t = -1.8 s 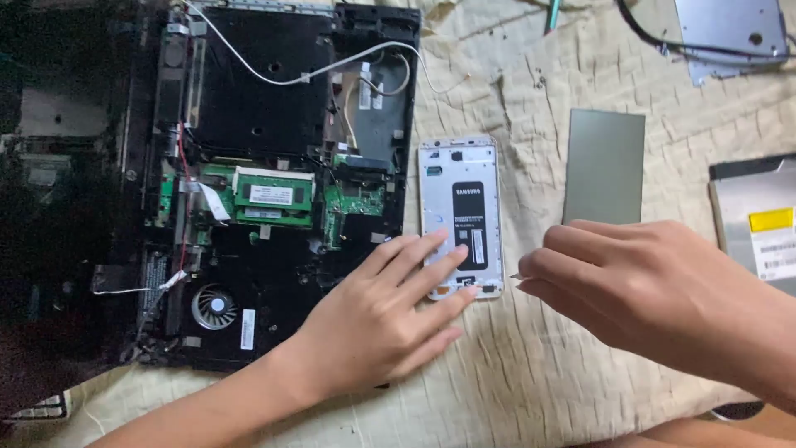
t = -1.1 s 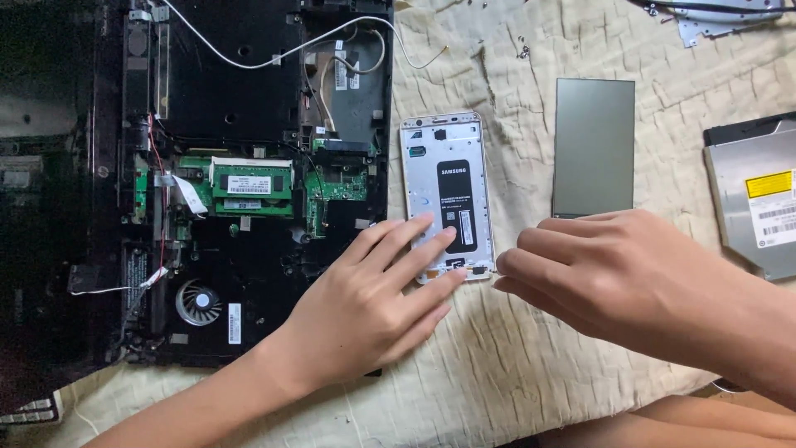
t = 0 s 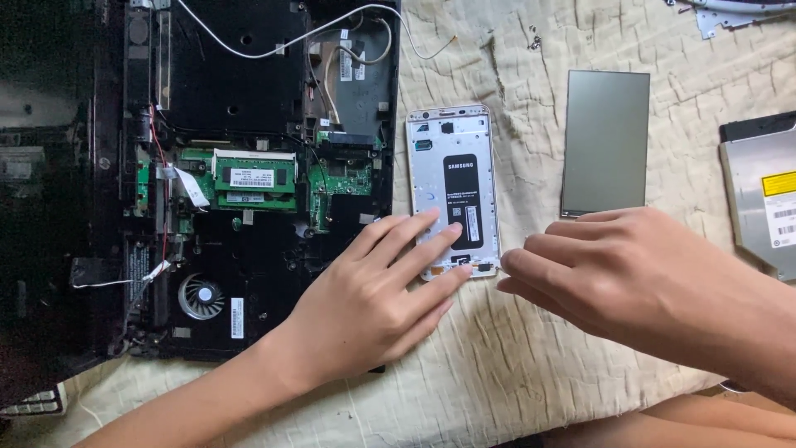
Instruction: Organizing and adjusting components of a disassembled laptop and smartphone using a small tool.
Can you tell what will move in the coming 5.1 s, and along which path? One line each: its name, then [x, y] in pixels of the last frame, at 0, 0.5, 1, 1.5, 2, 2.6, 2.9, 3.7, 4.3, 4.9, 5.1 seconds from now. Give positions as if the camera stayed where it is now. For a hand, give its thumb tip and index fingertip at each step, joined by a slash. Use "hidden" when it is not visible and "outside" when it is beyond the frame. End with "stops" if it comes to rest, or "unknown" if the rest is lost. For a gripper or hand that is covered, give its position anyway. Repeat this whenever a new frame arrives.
small white precision screwdriver: hidden hidden hidden hidden hidden hidden hidden hidden hidden [506, 272] [523, 274]
left hand: [443, 302]/[462, 265] [441, 304]/[460, 268] [442, 303]/[461, 267] [442, 303]/[461, 267] [444, 303]/[460, 268] [443, 305]/[460, 269] [443, 307]/[456, 271] [430, 315]/[456, 269] stops
right hand: [518, 297]/[527, 272] [519, 299]/[530, 273] [520, 298]/[533, 274] [522, 299]/[537, 274] [518, 298]/[535, 273] [520, 296]/[536, 274] [553, 304]/[524, 272] [540, 313]/[501, 285] [548, 310]/[512, 268] [515, 299]/[511, 257] [516, 307]/[524, 262]

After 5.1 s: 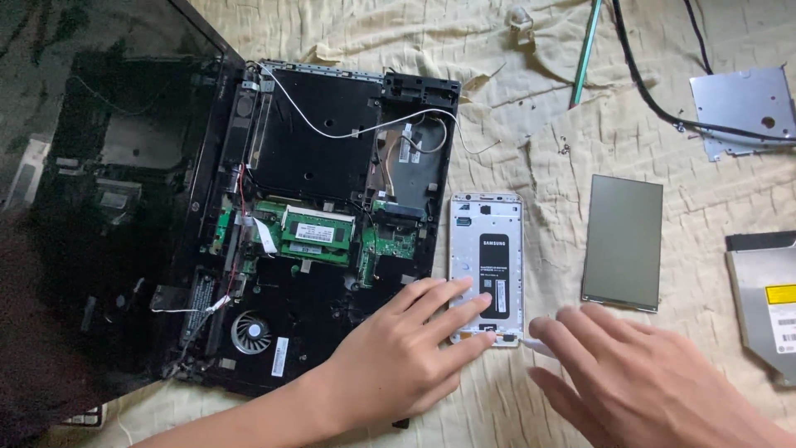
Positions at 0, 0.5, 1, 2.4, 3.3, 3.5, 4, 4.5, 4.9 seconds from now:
small white precision screwdriver: [542, 347] [535, 343] [524, 342] [534, 345] [548, 354] [558, 355] [653, 206] [646, 174] [631, 170]
left hand: [458, 372]/[485, 336] [458, 366]/[485, 336] [461, 364]/[482, 338] [460, 371]/[485, 342] [461, 360]/[484, 335] [461, 358]/[484, 334] [460, 371]/[489, 332] [460, 372]/[471, 359] [463, 354]/[462, 346]
right hand: [535, 379]/[544, 336] [537, 366]/[544, 338] [567, 394]/[541, 358] [540, 363]/[545, 339] [545, 357]/[550, 353] [552, 371]/[547, 356] [627, 214]/[629, 200] [632, 176]/[637, 168] [614, 173]/[620, 166]

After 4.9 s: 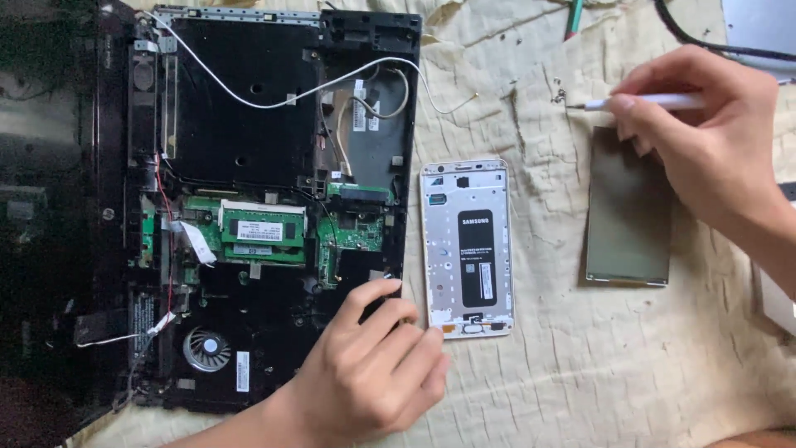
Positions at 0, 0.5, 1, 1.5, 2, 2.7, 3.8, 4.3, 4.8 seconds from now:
small white precision screwdriver: [641, 102] [594, 225] [578, 227] [562, 228] [665, 73] [638, 72] [488, 321] [477, 317] [466, 303]
left hand: [441, 351]/[439, 343] [442, 348]/[443, 335] [441, 354]/[439, 340] [434, 344]/[436, 328] [456, 358]/[454, 301] [452, 356]/[454, 299] [436, 351]/[415, 326] [414, 336]/[410, 324] [399, 336]/[389, 332]
right hand: [618, 107]/[626, 97] [587, 267]/[599, 279] [494, 289]/[537, 313] [555, 251]/[547, 244] [671, 54]/[676, 57] [632, 67]/[641, 67] [495, 349]/[496, 342] [490, 348]/[478, 328] [474, 328]/[443, 302]

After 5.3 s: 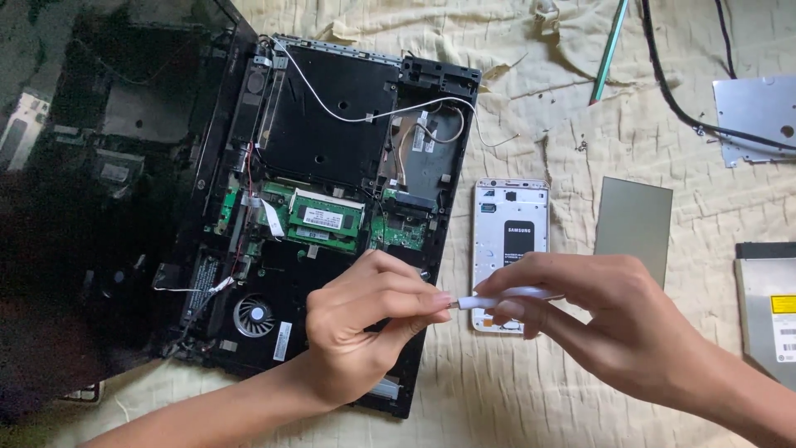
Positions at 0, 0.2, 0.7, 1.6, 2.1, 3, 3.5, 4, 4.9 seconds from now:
small white precision screwdriver: [504, 299] [502, 299] [497, 302] [491, 303] [489, 309] [495, 313] [548, 132] [500, 166] hidden
left hand: [448, 317]/[448, 307] [449, 318]/[449, 307] [450, 320]/[448, 313] [450, 320]/[448, 313] [448, 326]/[451, 321] [475, 359]/[468, 300] [482, 361]/[482, 297] [475, 346]/[479, 299] [473, 345]/[483, 300]
right hand: [503, 316]/[484, 303] [503, 314]/[484, 306] [503, 309]/[481, 311] [503, 306]/[483, 311] [503, 308]/[482, 313] [519, 303]/[493, 312] [541, 145]/[534, 134] [509, 172]/[513, 171] [496, 170]/[502, 168]

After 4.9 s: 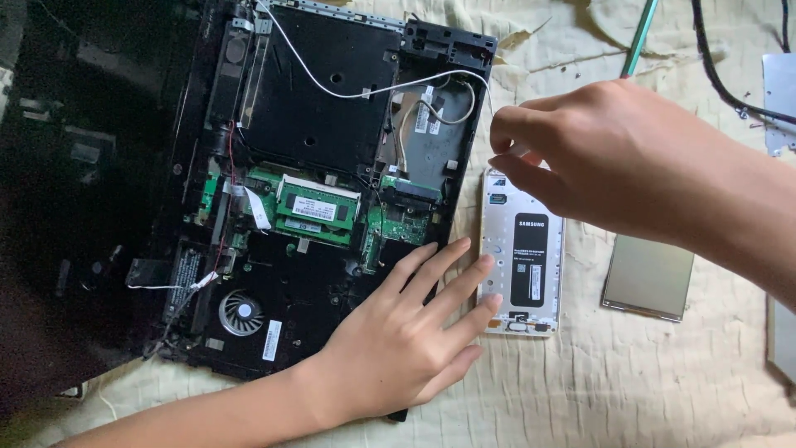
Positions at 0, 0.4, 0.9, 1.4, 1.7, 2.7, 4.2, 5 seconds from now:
right hand: [510, 156]/[517, 153] [500, 155]/[498, 127] [505, 155]/[491, 142] [479, 155]/[501, 147] [498, 158]/[498, 146] [502, 158]/[499, 150] [491, 151]/[499, 139] [477, 152]/[503, 139]

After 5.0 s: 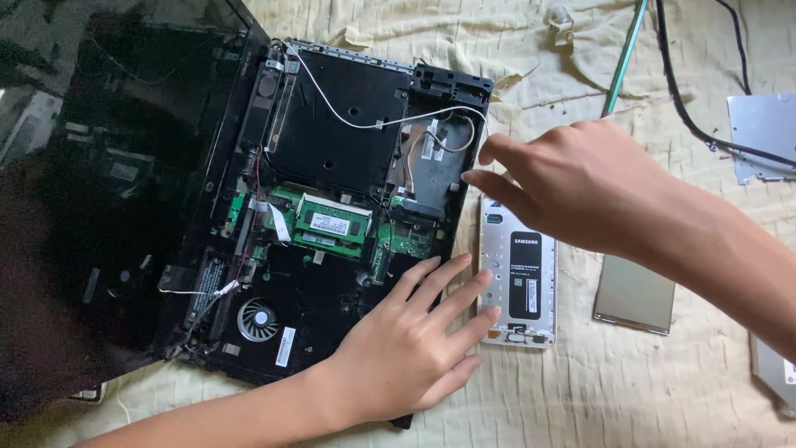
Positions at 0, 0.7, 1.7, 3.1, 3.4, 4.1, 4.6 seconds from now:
small white precision screwdriver: hidden hidden hidden hidden hidden [525, 161] [689, 150]
left hand: [477, 359]/[490, 312] [477, 361]/[489, 315] [475, 359]/[487, 313] [480, 366]/[515, 329] [472, 369]/[512, 328] [478, 371]/[507, 336] [487, 369]/[506, 342]
right hand: [478, 176]/[501, 167] [483, 171]/[488, 163] [479, 173]/[487, 175] [484, 180]/[502, 187] [498, 186]/[498, 193] [514, 171]/[505, 165] [658, 152]/[666, 147]

